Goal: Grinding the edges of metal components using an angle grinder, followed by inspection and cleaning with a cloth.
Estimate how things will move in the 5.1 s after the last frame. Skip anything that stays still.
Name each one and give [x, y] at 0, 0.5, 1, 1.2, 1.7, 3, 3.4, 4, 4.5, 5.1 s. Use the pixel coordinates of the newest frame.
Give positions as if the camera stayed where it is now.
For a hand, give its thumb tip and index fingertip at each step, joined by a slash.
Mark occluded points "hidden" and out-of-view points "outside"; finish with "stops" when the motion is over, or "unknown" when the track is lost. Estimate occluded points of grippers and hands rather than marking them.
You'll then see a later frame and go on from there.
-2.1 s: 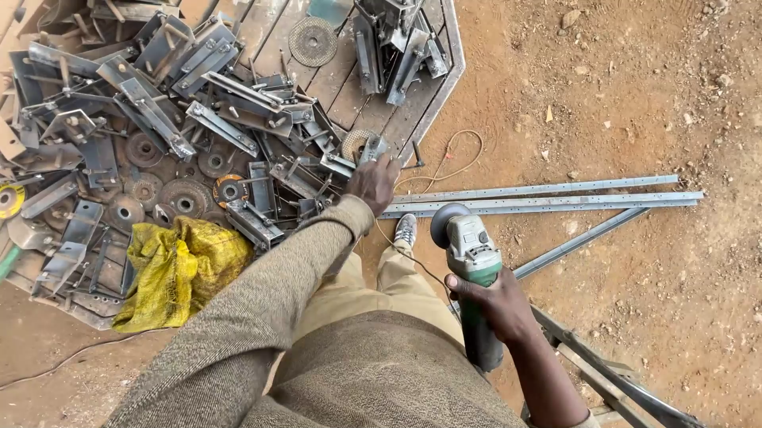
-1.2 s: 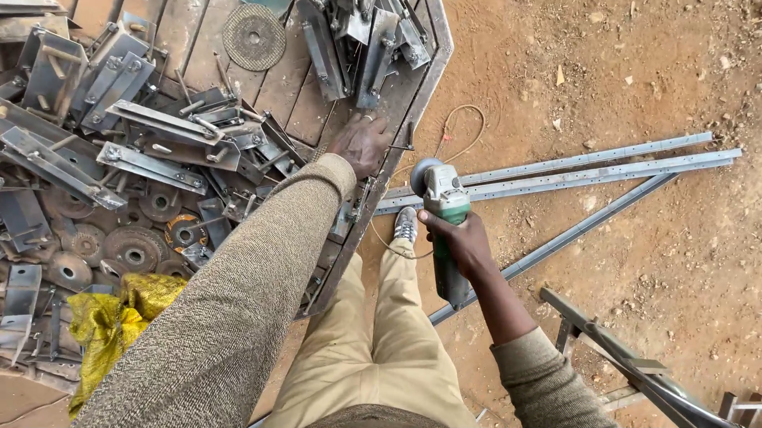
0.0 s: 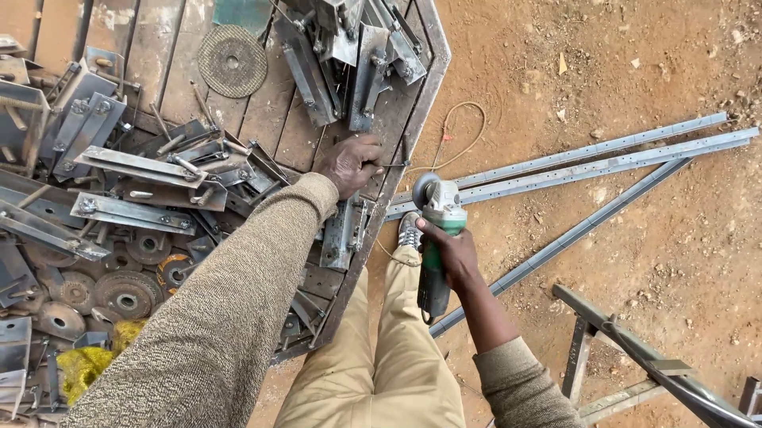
green angle grinder: [438, 240] [428, 224] [434, 234] [430, 231] [432, 222] [445, 253] [451, 280] [465, 252] [441, 232] [442, 235]
left hand: [380, 167]/[372, 170] [379, 165]/[370, 168] [378, 167]/[369, 169] [379, 166]/[369, 169] [379, 165]/[370, 167] [384, 167]/[382, 170] [392, 160]/[396, 160] [376, 157]/[385, 151] [379, 160]/[387, 163] [385, 156]/[384, 162]
right hand: [416, 221]/[426, 231] [404, 212]/[416, 220] [407, 218]/[418, 226] [406, 214]/[418, 221] [407, 207]/[418, 213] [424, 236]/[429, 245] [430, 261]/[437, 268] [442, 237]/[449, 245] [417, 215]/[425, 221] [416, 220]/[425, 230]

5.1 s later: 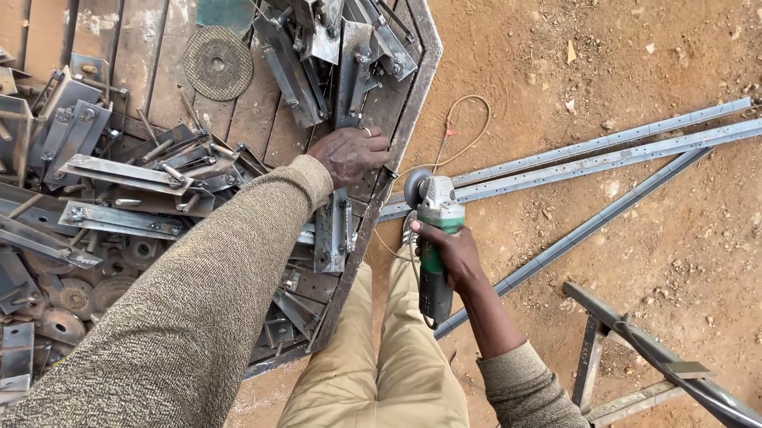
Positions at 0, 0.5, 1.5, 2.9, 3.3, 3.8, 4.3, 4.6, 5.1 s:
green angle grinder: [437, 238] [433, 241] [420, 238] [445, 258] [459, 268] [456, 265] [441, 239] [431, 240] [429, 241]
flat metal strip with pin: [388, 171] [388, 169] [386, 168] [409, 152] [362, 171] [380, 170] [393, 179] stops
left hand: [378, 156]/[377, 162] [375, 155]/[376, 163] [375, 156]/[372, 164] [387, 150]/[392, 154] [354, 166]/[326, 151] [356, 172]/[364, 170] [380, 179]/[375, 181] stops
right hand: [409, 222]/[420, 232] [408, 223]/[417, 231] [394, 225]/[405, 231] [423, 242]/[432, 248] [438, 248]/[446, 256] [433, 248]/[442, 254] [409, 230]/[423, 233] [399, 236]/[413, 242] [401, 241]/[414, 241]

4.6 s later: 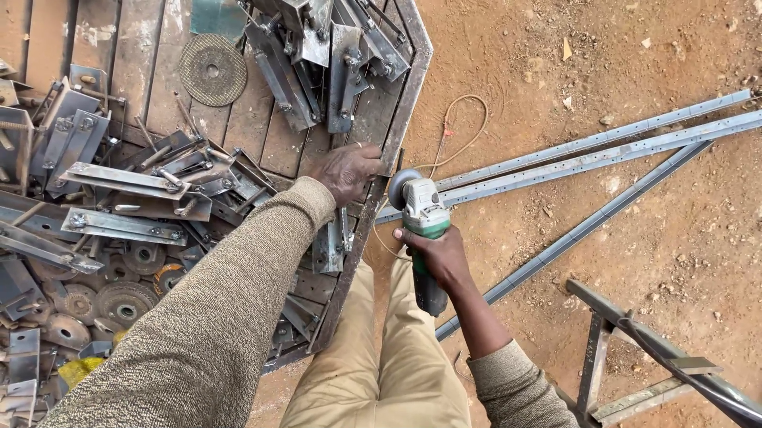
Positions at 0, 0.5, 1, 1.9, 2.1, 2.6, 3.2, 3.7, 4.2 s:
green angle grinder: [426, 237] [425, 238] [422, 245] [440, 256] [439, 248] [431, 223] [439, 236] [435, 229] [463, 295]
flat metal strip with pin: [385, 176] [386, 178] [384, 177] [391, 157] [390, 167] [387, 164] [389, 163] [390, 162] [349, 143]
left hand: [376, 175]/[372, 181] [374, 172]/[372, 181] [374, 176]/[366, 181] [366, 165]/[377, 157] [371, 162]/[378, 153] [368, 162]/[375, 158] [369, 161]/[375, 156] [368, 160]/[375, 158] [330, 151]/[325, 156]
right hand: [393, 233]/[409, 239] [396, 238]/[410, 239] [392, 240]/[404, 240] [412, 247]/[425, 249] [412, 238]/[424, 240] [401, 221]/[416, 220] [415, 231]/[427, 231] [406, 217]/[419, 221] [431, 285]/[445, 286]

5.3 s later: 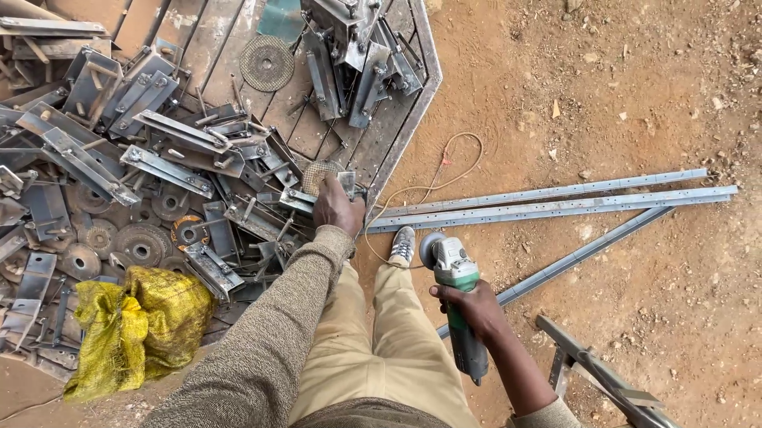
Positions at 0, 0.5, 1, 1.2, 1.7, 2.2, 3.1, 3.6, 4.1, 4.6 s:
green angle grinder: [458, 300] [456, 270] [427, 228] [427, 226] [422, 224] [425, 231] [409, 266] [419, 256] [414, 264] [409, 276]
steel angle bracket with two bolts: [346, 193] [378, 174] [385, 168] [382, 166] [382, 166] [379, 167] [378, 167] [376, 179] [370, 196] [361, 199]
left hand: [356, 206]/[333, 180] [386, 167]/[376, 157] [392, 156]/[381, 163] [389, 154]/[381, 162] [388, 153]/[380, 161] [384, 154]/[377, 163] [384, 151]/[378, 159] [361, 144]/[370, 156] [366, 160]/[378, 169] [356, 158]/[370, 166]
right hand: [428, 290]/[440, 295] [429, 257]/[440, 264] [404, 210]/[411, 217] [405, 210]/[412, 217] [400, 207]/[407, 213] [407, 215]/[411, 223] [383, 259]/[392, 260] [400, 242]/[402, 244] [389, 250]/[396, 252] [383, 267]/[391, 267]

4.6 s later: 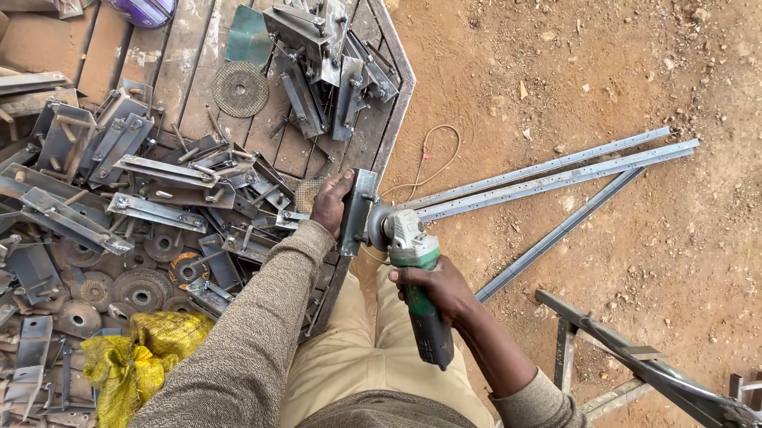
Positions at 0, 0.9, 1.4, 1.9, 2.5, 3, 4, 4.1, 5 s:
green angle grinder: [417, 281] [438, 303] [434, 350] [428, 399] [416, 419] outside outside [410, 423] [460, 244]
steel angle bracket with two bolts: [358, 213] [361, 220] [341, 193] [344, 224] [326, 254] [301, 270] [261, 315] [263, 327] [374, 355]
left hand: [346, 172]/[360, 178] [354, 169]/[365, 186] [315, 156]/[331, 156] [302, 174]/[321, 178] [305, 197]/[319, 224] [243, 213]/[269, 225] [243, 265]/[292, 297] [252, 277]/[294, 305] [414, 371]/[392, 334]
right hand: [391, 276]/[398, 274] [403, 296]/[410, 287] [405, 354]/[415, 322] [386, 404]/[401, 375] [365, 427]/[393, 386] outside/[386, 415] outside/[394, 400] [359, 420]/[394, 396] [448, 188]/[444, 196]

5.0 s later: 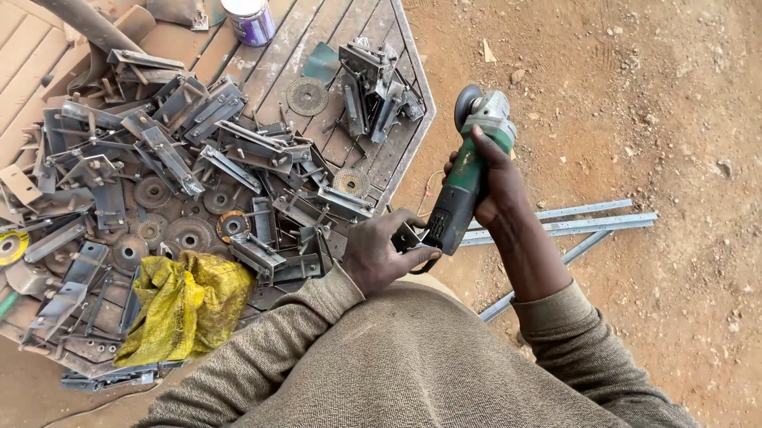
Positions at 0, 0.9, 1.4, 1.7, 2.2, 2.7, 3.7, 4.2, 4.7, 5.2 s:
green angle grinder: [473, 172] [472, 133] [383, 135] [316, 105] [301, 108] [309, 120] stops
steel angle bracket with two bolts: [408, 240] [338, 273] [327, 283] [308, 302] [276, 300] [282, 284] [282, 243] [302, 243] [312, 260] [282, 300]
flat metal strip with pin: [357, 144] [357, 144] [357, 144] [358, 145] [360, 148] [362, 151] [313, 185] [319, 222] [331, 253] [287, 314]
left hand: [435, 253]/[422, 226] [348, 249]/[339, 248] [323, 251]/[326, 254] [293, 275]/[302, 279] [264, 280]/[279, 280] [266, 265]/[291, 258] [247, 228]/[251, 224] [264, 227]/[264, 224] [279, 238]/[274, 235] [244, 287]/[238, 268]
right hand: [470, 129]/[464, 147] [495, 122]/[459, 116] [402, 147]/[374, 143] [312, 142]/[323, 96] [324, 159]/[307, 109] [359, 148]/[374, 148] [326, 194]/[334, 199] [330, 236]/[340, 239] [338, 266]/[346, 265] [291, 326]/[300, 321]

